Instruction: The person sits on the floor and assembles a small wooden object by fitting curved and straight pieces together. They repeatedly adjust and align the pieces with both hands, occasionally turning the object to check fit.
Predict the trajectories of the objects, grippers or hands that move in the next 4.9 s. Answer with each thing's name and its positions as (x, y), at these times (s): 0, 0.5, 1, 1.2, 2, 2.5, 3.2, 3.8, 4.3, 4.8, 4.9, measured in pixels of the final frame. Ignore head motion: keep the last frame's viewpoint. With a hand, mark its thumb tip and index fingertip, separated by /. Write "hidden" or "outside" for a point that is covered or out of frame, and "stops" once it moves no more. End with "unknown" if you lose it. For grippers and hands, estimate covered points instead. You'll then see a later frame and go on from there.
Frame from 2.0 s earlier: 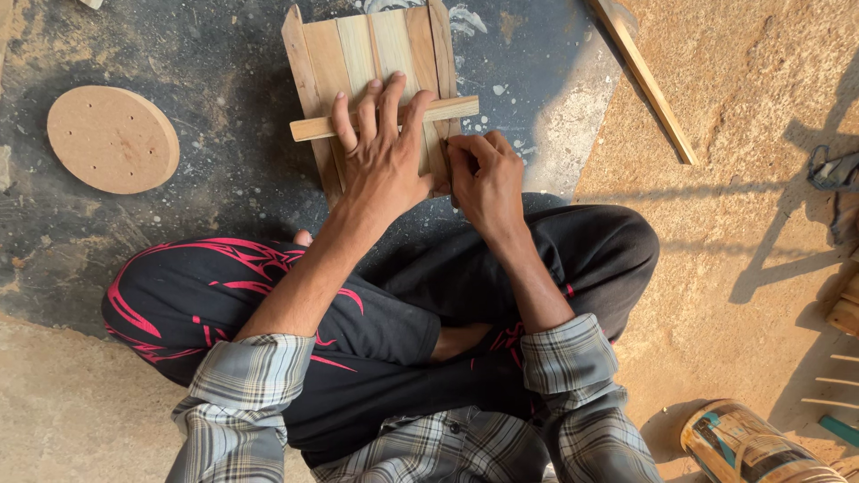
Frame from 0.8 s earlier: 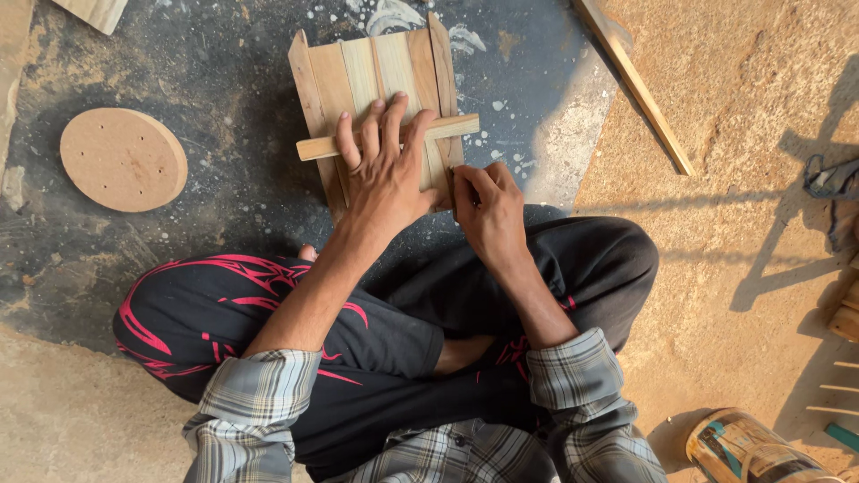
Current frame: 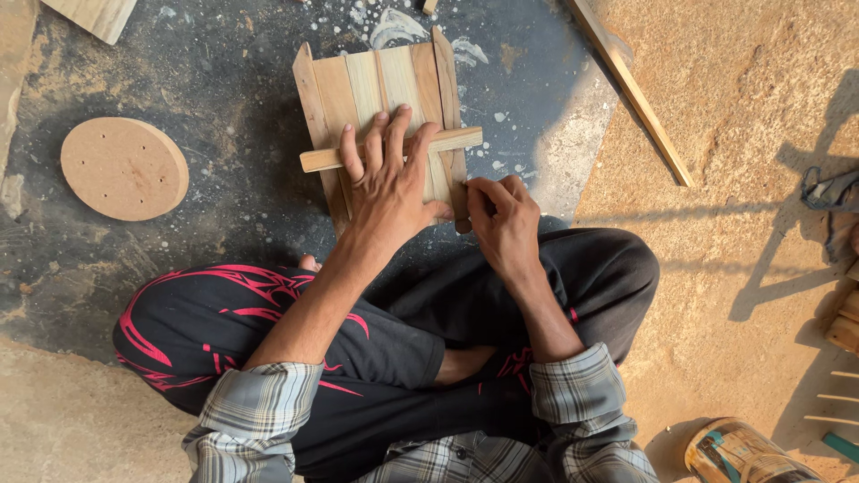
slatted wooden assembly with crossbar and curved ribs: (387, 138) (387, 138) (387, 139) (386, 139) (386, 144) (412, 179) (436, 231) (435, 238) (433, 224) (428, 213) (427, 211)
small folded piece of sandpaper: (468, 196) (472, 193) (461, 187) (453, 182) (482, 184) (483, 221) hidden hidden hidden hidden hidden
left hand: (449, 216)/(431, 128) (451, 215)/(432, 126) (447, 211)/(434, 125) (445, 211)/(430, 125) (450, 221)/(431, 131) (472, 253)/(461, 229) (505, 320)/(491, 282) (498, 323)/(491, 288) (497, 314)/(490, 276) (493, 305)/(484, 265) (493, 304)/(481, 263)
right hand: (474, 186)/(475, 175) (476, 185)/(477, 171) (466, 186)/(466, 173) (462, 184)/(462, 170) (483, 167)/(483, 162) (486, 218)/(488, 206) (501, 239)/(504, 216) (489, 254)/(491, 229) (488, 262)/(488, 246) (485, 235)/(493, 199) (484, 231)/(494, 202)

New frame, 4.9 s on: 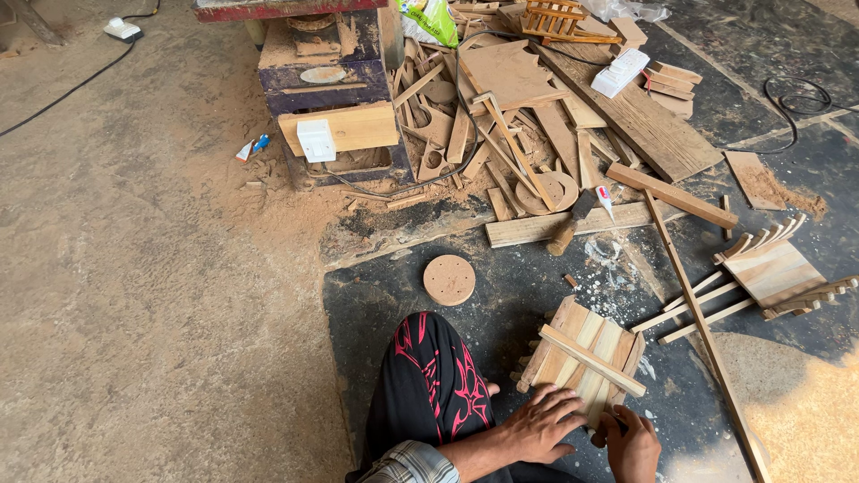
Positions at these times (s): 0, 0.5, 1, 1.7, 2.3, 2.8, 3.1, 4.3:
small folded piece of sandpaper: hidden (617, 418) (617, 426) (616, 437) (619, 404) (611, 413) (613, 413) (617, 403)
left hand: (581, 457)/(593, 416) (580, 454)/(593, 415) (585, 459)/(596, 403) (583, 467)/(595, 429) (594, 452)/(602, 424) (615, 440)/(615, 413) stops
right hand: (603, 404)/(616, 395) (606, 404)/(620, 402) (601, 409)/(608, 402) (607, 429)/(607, 422) (620, 402)/(623, 400) (615, 406)/(618, 402) (617, 407)/(621, 404) (622, 406)/(627, 404)

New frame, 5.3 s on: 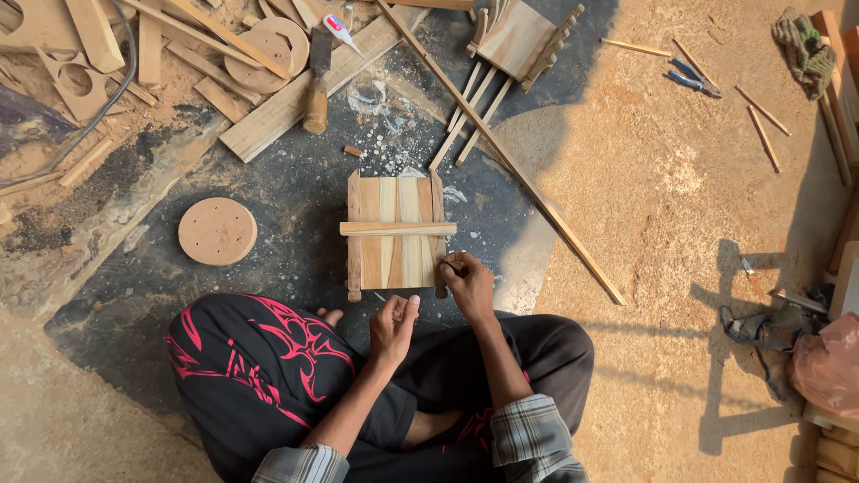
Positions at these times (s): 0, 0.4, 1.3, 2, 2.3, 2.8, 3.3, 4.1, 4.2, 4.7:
slatted wooden assembly with crossbar and curved ribs: (396, 232) (393, 229) (390, 213) (392, 243) (412, 253) (402, 230) (388, 219) (397, 241) (398, 243) (390, 241)
small folded piece of sandpaper: (444, 264) (439, 264) (470, 251) (487, 287) (487, 272) (486, 252) (467, 244) (439, 293) (437, 294) (413, 295)
left hand: (419, 293)/(416, 304) (401, 255)/(402, 254) (399, 247)/(396, 246) (387, 291)/(384, 274) (377, 302)/(377, 271) (377, 263)/(381, 247) (377, 262)/(380, 263) (415, 250)/(396, 240) (415, 242)/(394, 227) (391, 231)/(381, 220)
right hand: (444, 263)/(446, 258) (439, 261)/(440, 259) (464, 250)/(467, 248) (480, 283)/(483, 275) (505, 269)/(496, 259) (492, 249)/(490, 248) (463, 240)/(465, 240) (432, 296)/(433, 284) (433, 298)/(437, 286) (407, 297)/(412, 296)

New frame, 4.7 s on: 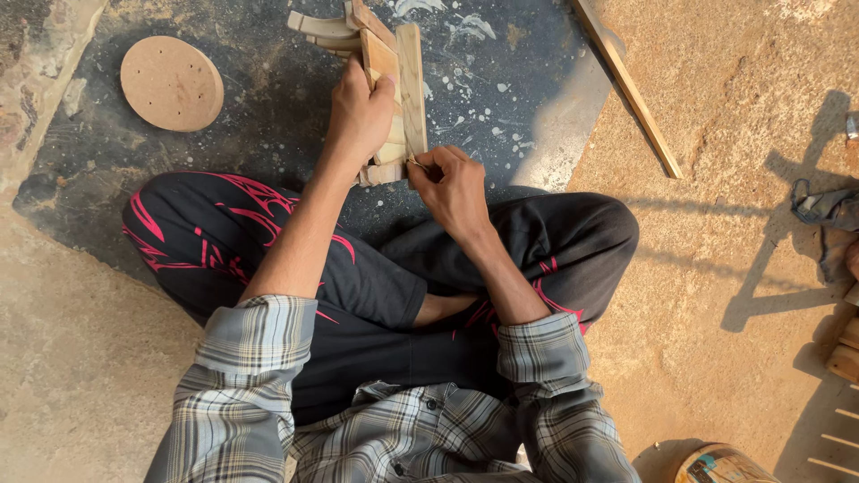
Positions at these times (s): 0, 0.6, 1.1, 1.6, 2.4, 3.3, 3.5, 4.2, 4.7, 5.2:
small folded piece of sandpaper: (419, 164) (415, 162) (411, 169) (417, 171) (419, 161) (416, 176) (420, 167) (420, 164) (449, 156) (435, 158)
left hand: (388, 74)/(374, 58) (387, 63)/(369, 41) (385, 66)/(369, 44) (396, 68)/(377, 47) (392, 70)/(375, 47) (391, 69)/(379, 46) (391, 72)/(376, 50) (389, 73)/(378, 53) (396, 72)/(383, 51) (402, 72)/(386, 51)
right hand: (412, 165)/(418, 164) (411, 164)/(416, 159) (406, 169)/(412, 162) (415, 173)/(417, 169) (418, 165)/(419, 160) (414, 173)/(414, 165) (419, 173)/(416, 165) (417, 169)/(417, 160) (441, 161)/(443, 155) (430, 163)/(433, 144)

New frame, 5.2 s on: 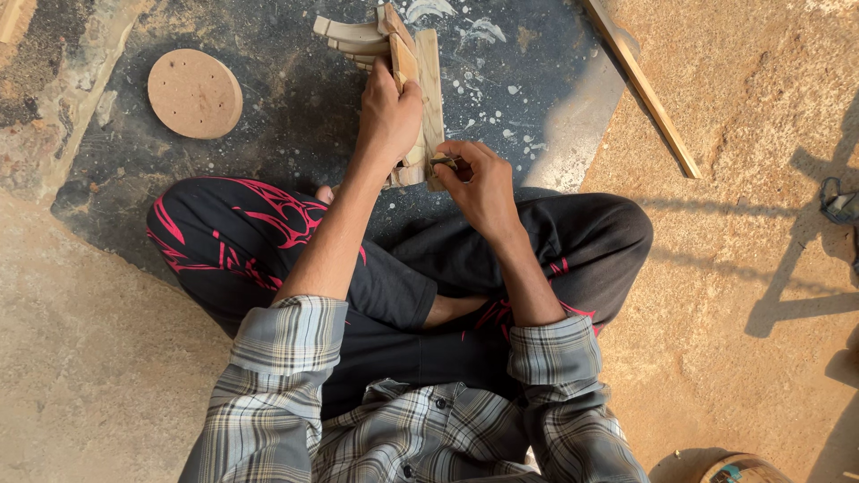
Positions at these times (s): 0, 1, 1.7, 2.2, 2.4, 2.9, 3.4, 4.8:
slatted wooden assembly with crossbar and curved ribs: (407, 94) (417, 89) (419, 90) (418, 88) (418, 87) (422, 86) (419, 87) (477, 121)
small folded piece of sandpaper: (444, 161) (443, 169) (457, 172) (448, 171) (450, 170) (444, 179) (479, 174) hidden
left hand: (411, 77)/(396, 56) (426, 73)/(390, 42) (427, 77)/(388, 45) (425, 76)/(389, 45) (426, 75)/(388, 42) (428, 74)/(395, 45) (428, 75)/(390, 41) (514, 122)/(502, 83)
right hand: (439, 165)/(442, 147) (445, 167)/(442, 157) (450, 177)/(451, 162) (437, 192)/(437, 170) (443, 185)/(439, 173) (456, 196)/(436, 183) (476, 183)/(472, 173) (510, 142)/(501, 128)

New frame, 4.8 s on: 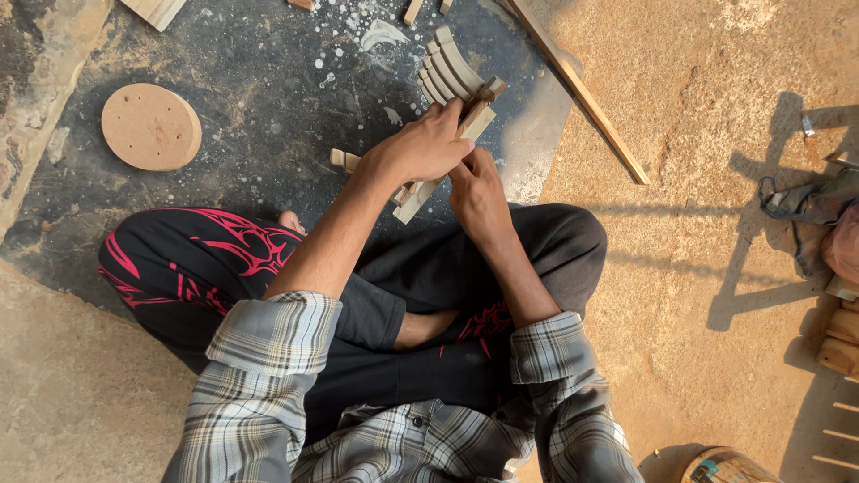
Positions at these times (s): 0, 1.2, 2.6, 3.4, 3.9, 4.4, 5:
left hand: (464, 140)/(451, 103) (469, 147)/(459, 121) (457, 146)/(450, 129) (446, 149)/(454, 128) (438, 145)/(445, 136) (445, 136)/(453, 133) (449, 133)/(449, 137)
right hand: (462, 159)/(452, 146) (463, 165)/(454, 153) (468, 170)/(457, 153) (457, 164)/(451, 151) (460, 164)/(449, 153) (435, 188)/(417, 168) (440, 183)/(431, 168)

